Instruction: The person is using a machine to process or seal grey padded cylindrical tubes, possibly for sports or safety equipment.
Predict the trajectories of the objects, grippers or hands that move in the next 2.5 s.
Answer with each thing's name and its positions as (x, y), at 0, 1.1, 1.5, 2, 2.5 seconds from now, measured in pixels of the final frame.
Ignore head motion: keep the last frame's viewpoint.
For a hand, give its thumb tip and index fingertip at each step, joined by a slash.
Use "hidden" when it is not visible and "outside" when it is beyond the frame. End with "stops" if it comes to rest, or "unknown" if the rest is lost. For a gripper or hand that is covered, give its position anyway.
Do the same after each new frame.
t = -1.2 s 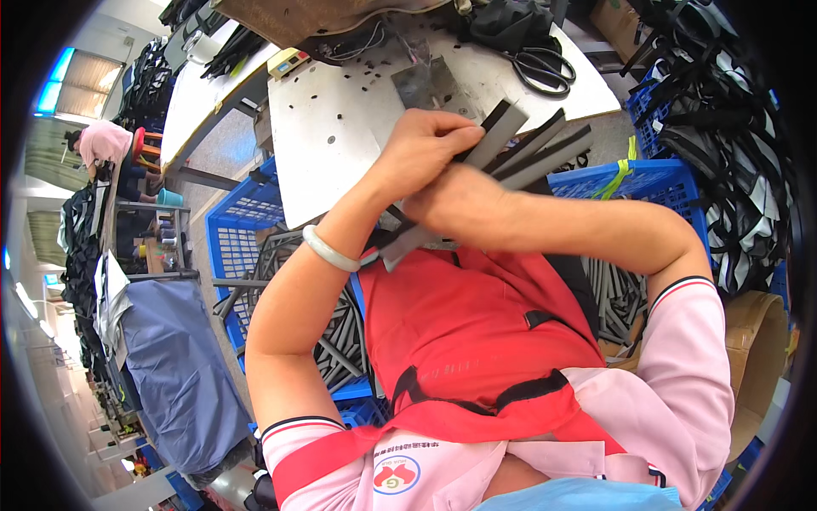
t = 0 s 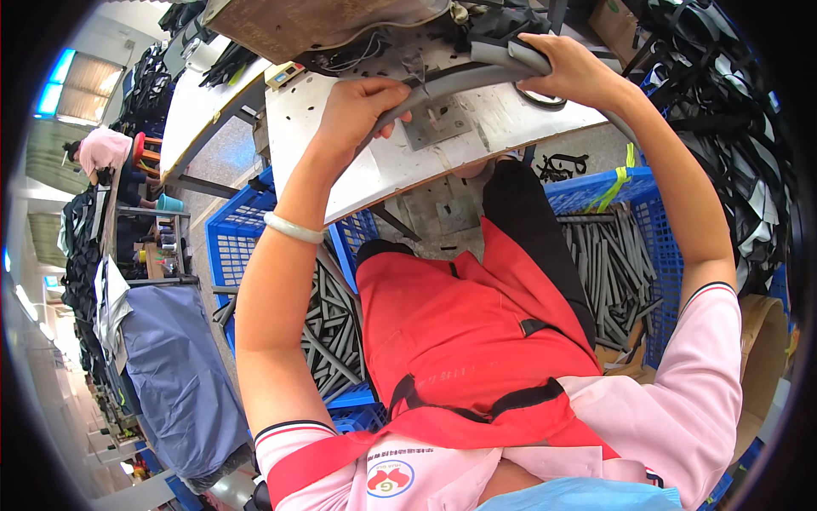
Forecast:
grey padded tube with black tip: (373, 132) (316, 233) (322, 232) (318, 238) (377, 218)
black-handled scissors: (534, 89) (534, 89) (534, 89) (542, 83) (493, 210)
left hand: (405, 88)/(411, 92) (371, 146)/(367, 145) (372, 149)/(366, 147) (384, 150)/(382, 150) (431, 162)/(434, 158)
right hand: (523, 80)/(518, 37) (553, 289)/(566, 279) (581, 150)/(579, 142) (568, 97)/(569, 85) (494, 247)/(499, 208)

